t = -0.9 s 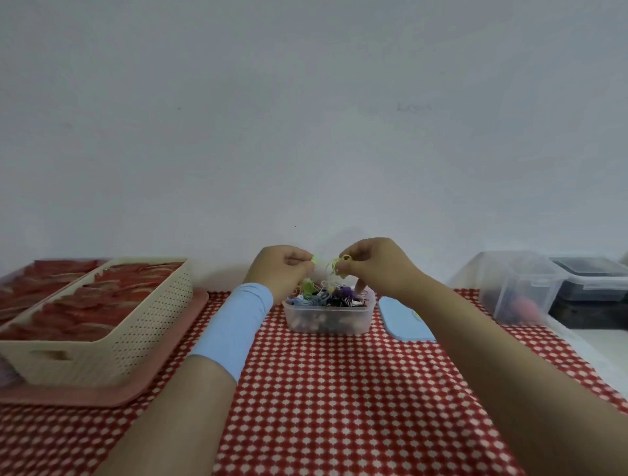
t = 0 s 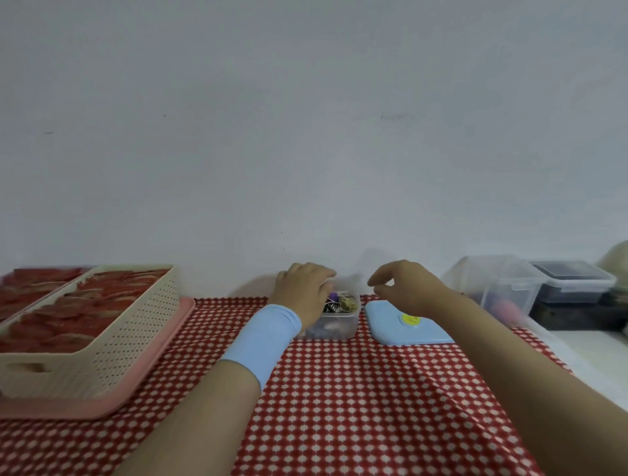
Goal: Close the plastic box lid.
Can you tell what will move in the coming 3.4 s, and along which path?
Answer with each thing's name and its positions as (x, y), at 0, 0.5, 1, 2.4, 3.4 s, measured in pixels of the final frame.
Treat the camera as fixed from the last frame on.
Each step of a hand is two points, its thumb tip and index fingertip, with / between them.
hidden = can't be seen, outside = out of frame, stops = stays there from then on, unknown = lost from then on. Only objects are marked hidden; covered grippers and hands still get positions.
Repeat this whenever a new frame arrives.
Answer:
light blue plastic lid with yellow sticker: (409, 323) (422, 326) (385, 295) (307, 293) (312, 295)
left hand: (330, 278)/(335, 271) (399, 344)/(409, 317) (351, 259)/(366, 252) (290, 303)/(279, 288) (288, 294)/(288, 283)
right hand: (376, 287)/(369, 283) (421, 334)/(417, 331) (396, 271)/(386, 265) (318, 311)/(328, 289) (335, 312)/(339, 303)

